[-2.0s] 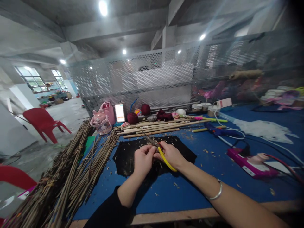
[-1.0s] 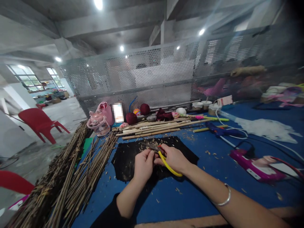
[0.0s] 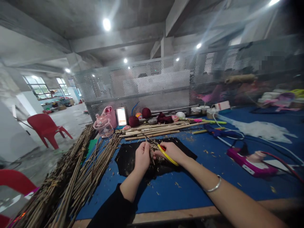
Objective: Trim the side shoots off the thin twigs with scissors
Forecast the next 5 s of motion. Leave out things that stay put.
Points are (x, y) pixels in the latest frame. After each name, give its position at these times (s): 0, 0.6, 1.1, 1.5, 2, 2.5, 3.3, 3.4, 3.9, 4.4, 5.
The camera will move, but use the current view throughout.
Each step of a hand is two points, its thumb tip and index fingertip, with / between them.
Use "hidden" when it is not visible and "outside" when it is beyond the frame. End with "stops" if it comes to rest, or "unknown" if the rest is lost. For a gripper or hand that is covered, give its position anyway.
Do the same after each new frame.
yellow-handled scissors: (161, 149) (166, 145) (159, 148) stops
thin twig with side shoots: (149, 139) (159, 133) (150, 136) (150, 135) (150, 136) stops
left hand: (148, 143)/(151, 148) (149, 140)/(149, 139) (154, 144)/(154, 141) (155, 145)/(156, 141) (155, 145)/(157, 144) (154, 144)/(153, 142) (154, 144)/(153, 145) (153, 143)/(152, 143) (154, 144)/(156, 144) (155, 147)/(158, 147) (153, 145)/(155, 144)
right hand: (155, 152)/(161, 152) (157, 143)/(160, 141) (152, 151)/(157, 142) (153, 151)/(159, 142) (154, 151)/(160, 145) (153, 152)/(159, 145) (152, 152)/(159, 148) (152, 151)/(159, 149) (153, 152)/(158, 145) (153, 152)/(158, 147) (154, 151)/(160, 148)

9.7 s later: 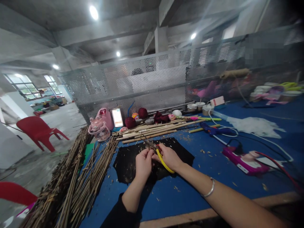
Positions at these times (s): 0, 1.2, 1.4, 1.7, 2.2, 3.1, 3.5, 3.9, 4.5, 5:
yellow-handled scissors: (159, 155) (158, 155) (158, 155) (158, 155) (159, 154) (158, 154) (159, 155) (159, 154) (167, 150) (159, 155)
thin twig with side shoots: (148, 142) (147, 141) (148, 141) (148, 142) (148, 142) (148, 141) (148, 142) (147, 142) (159, 136) (148, 142)
left hand: (153, 150)/(156, 153) (154, 151)/(154, 151) (154, 151)/(155, 153) (152, 150)/(154, 152) (152, 148)/(154, 148) (153, 150)/(156, 153) (152, 150)/(156, 153) (152, 149)/(156, 152) (151, 149)/(150, 146) (151, 148)/(151, 145)
right hand: (153, 157)/(158, 152) (152, 159)/(157, 150) (152, 159)/(158, 151) (152, 159)/(158, 152) (153, 156)/(158, 153) (153, 159)/(157, 149) (153, 160)/(158, 152) (153, 156)/(158, 153) (159, 147)/(164, 149) (153, 160)/(156, 150)

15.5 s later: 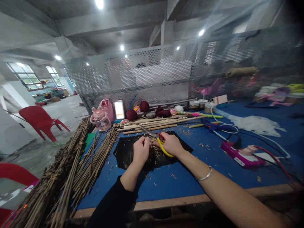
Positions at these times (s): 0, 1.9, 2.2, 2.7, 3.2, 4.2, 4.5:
yellow-handled scissors: (160, 142) (165, 137) stops
thin twig with side shoots: (149, 132) (158, 125) stops
bunch of brown twigs: (97, 162) (97, 162) (97, 162) (97, 162) (97, 163) (98, 161) (101, 156)
left hand: (148, 138)/(148, 146) (96, 157)/(98, 155) (100, 154)/(98, 152) (93, 157)/(93, 152) (102, 159)/(95, 147) (105, 151)/(97, 145) (110, 152)/(109, 151)
right hand: (155, 142)/(161, 140) (162, 135)/(167, 137) stops

